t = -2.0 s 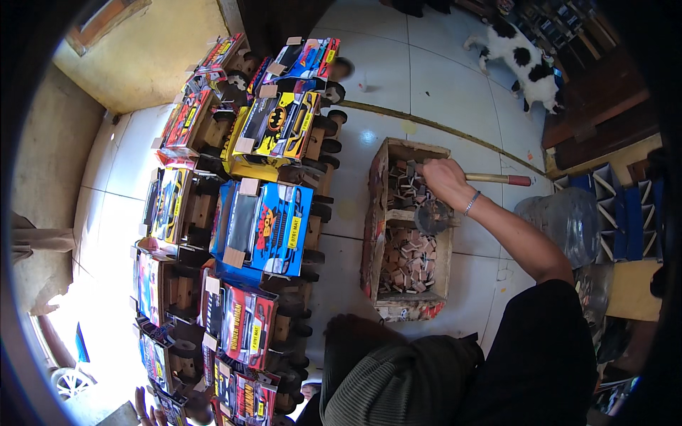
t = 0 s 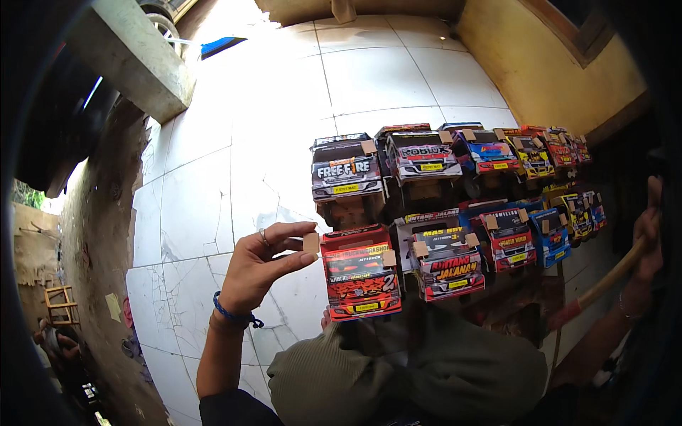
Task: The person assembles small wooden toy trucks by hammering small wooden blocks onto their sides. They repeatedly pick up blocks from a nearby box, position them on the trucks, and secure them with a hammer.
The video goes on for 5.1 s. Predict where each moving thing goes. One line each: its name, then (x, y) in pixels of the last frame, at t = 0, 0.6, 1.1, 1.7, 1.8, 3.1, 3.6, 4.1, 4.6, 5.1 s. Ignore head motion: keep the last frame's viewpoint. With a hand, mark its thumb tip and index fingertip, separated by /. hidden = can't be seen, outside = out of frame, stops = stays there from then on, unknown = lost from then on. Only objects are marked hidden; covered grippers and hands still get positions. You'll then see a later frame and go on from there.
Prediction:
hammer with wooden handle: (616, 274) (590, 241) (554, 232) (529, 228) (529, 229) (469, 156) (408, 165) (394, 173) (394, 171) (389, 177)
small square wooden block: (311, 243) (306, 157) (315, 162) (317, 161) (318, 161) (322, 155) stops
left hand: (310, 258)/(311, 228) (305, 171)/(303, 145) (315, 165)/(318, 152) (315, 158)/(320, 153) (316, 158)/(320, 154) (321, 149)/(322, 151) stops

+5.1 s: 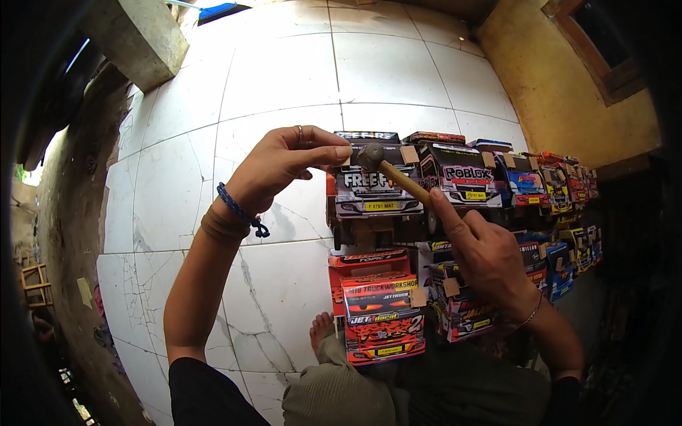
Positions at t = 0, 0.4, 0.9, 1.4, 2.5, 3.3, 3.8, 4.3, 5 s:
hammer with wooden handle: (423, 197) (433, 193) (422, 199) (441, 187) (435, 178) (441, 172) (414, 203) (431, 180) (591, 194)
small square wooden block: (343, 157) (342, 156) (342, 154) (340, 154) (340, 152) (340, 150) (338, 150) (337, 151) (308, 145)
left hand: (343, 153)/(342, 151) (343, 151)/(342, 150) (342, 149)/(341, 148) (340, 146)/(339, 147) (338, 144)/(340, 145) (341, 140)/(341, 143) (340, 139)/(339, 141) (339, 141)/(338, 142) (313, 136)/(311, 141)
right hand: (460, 235)/(436, 191) (457, 235)/(442, 187) (456, 235)/(437, 191) (458, 228)/(450, 182) (460, 238)/(449, 181) (459, 241)/(460, 175) (448, 248)/(429, 193) (450, 241)/(451, 175) (568, 242)/(607, 203)

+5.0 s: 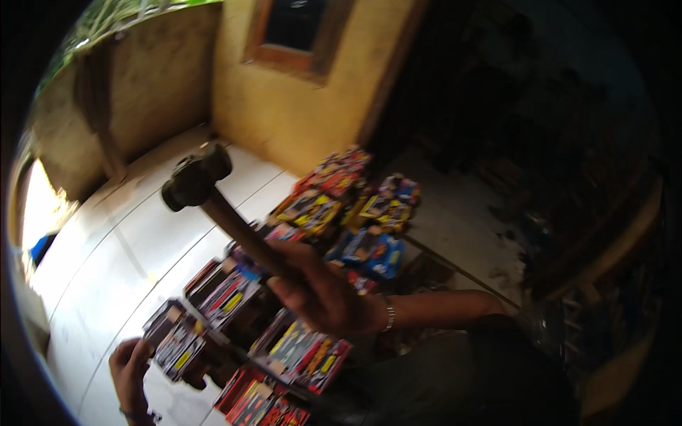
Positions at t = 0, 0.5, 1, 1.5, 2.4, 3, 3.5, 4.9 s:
hammer with wooden handle: (254, 243) (437, 241) (453, 279) (441, 314) (449, 352) (436, 305) hidden (486, 276)
small square wooden block: hidden hidden hidden hidden (415, 315) (385, 336) (248, 349) hidden
left hand: (140, 343)/(144, 344) (130, 340)/(134, 333) (130, 344)/(129, 337) (123, 344)/(119, 337) (130, 343)/(108, 329) (331, 386)/(340, 347) (252, 369)/(241, 347) (424, 345)/(424, 321)
right hand: (278, 286)/(271, 231) (416, 244)/(415, 224) (440, 278)/(444, 274) (426, 317)/(432, 316) (423, 317)/(422, 316) (409, 327)/(404, 324) (417, 251)/(387, 248) (454, 259)/(456, 258)

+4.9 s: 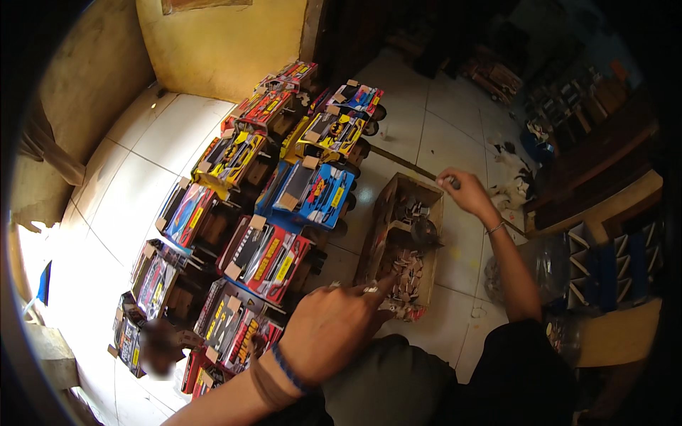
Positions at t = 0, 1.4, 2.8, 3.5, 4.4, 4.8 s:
hammer with wooden handle: (480, 204) (493, 235) (496, 245) (470, 292) (434, 276) (450, 293)
wooden box of blocks: (403, 247) (418, 240) (415, 247) (411, 254) stops
left hand: (380, 321)/(382, 285) (307, 376)/(311, 341) (315, 389)/(325, 351) (313, 404)/(333, 363) (325, 399)/(338, 358) (329, 394)/(339, 360)
right hand: (438, 182)/(441, 179) (429, 250)/(435, 221) (453, 250)/(431, 234) (426, 281)/(419, 273) (413, 270)/(409, 261) (414, 270)/(400, 265)

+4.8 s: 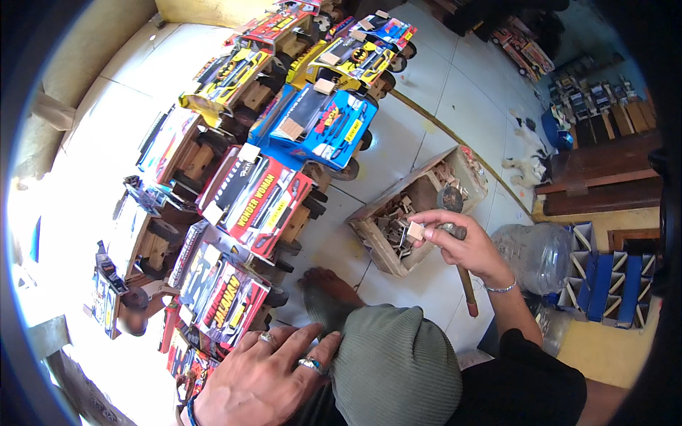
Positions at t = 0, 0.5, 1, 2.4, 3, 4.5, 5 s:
hammer with wooden handle: (462, 266) (374, 254) (419, 218) (267, 229) (229, 284) (230, 326) (226, 324)
small square wooden block: (416, 230) (304, 281) (112, 282) (168, 374) (186, 372) stops
left hand: (319, 373)/(334, 334) (288, 314)/(271, 254) (124, 310)/(112, 244) (164, 379)/(159, 362) (188, 378)/(180, 364) (184, 375)/(177, 362) (183, 373)/(176, 361)
right hand: (428, 232)/(412, 223) (332, 280)/(301, 254) (474, 9)/outside (309, 286)/(274, 243) (266, 316)/(241, 291) (285, 325)/(217, 326) (280, 325)/(213, 325)

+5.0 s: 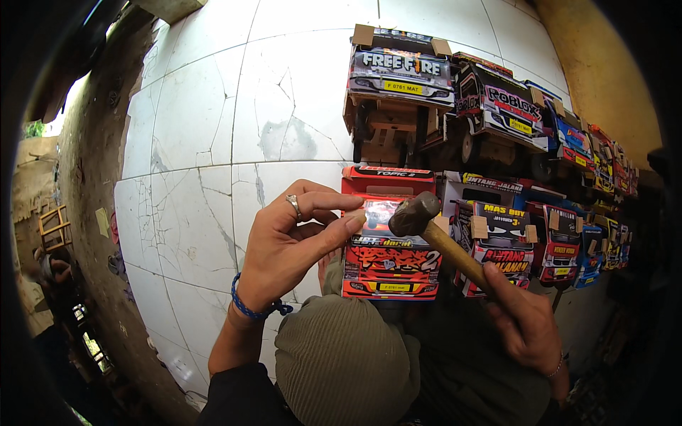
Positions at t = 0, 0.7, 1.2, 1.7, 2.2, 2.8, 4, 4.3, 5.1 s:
hammer with wooden handle: (464, 261) (460, 262) (458, 262) (457, 264) (451, 264) (452, 264) (568, 256) (640, 330) (544, 336)
small square wooden block: (353, 219) (355, 218) (356, 217) (356, 217) (355, 218) (356, 216) (356, 218) (333, 215) hidden
left hand: (355, 224)/(357, 203) (356, 223)/(358, 204) (357, 224)/(358, 203) (358, 224)/(358, 204) (357, 222)/(358, 205) (357, 220)/(359, 204) (358, 218)/(360, 202) (321, 205)/(331, 192) (296, 173)/(290, 158)
right hand: (489, 311)/(486, 263) (485, 313)/(484, 267) (486, 311)/(482, 267) (491, 310)/(483, 270) (493, 308)/(480, 269) (490, 310)/(481, 270) (537, 318)/(575, 262) (632, 335)/(646, 299) (538, 340)/(538, 333)

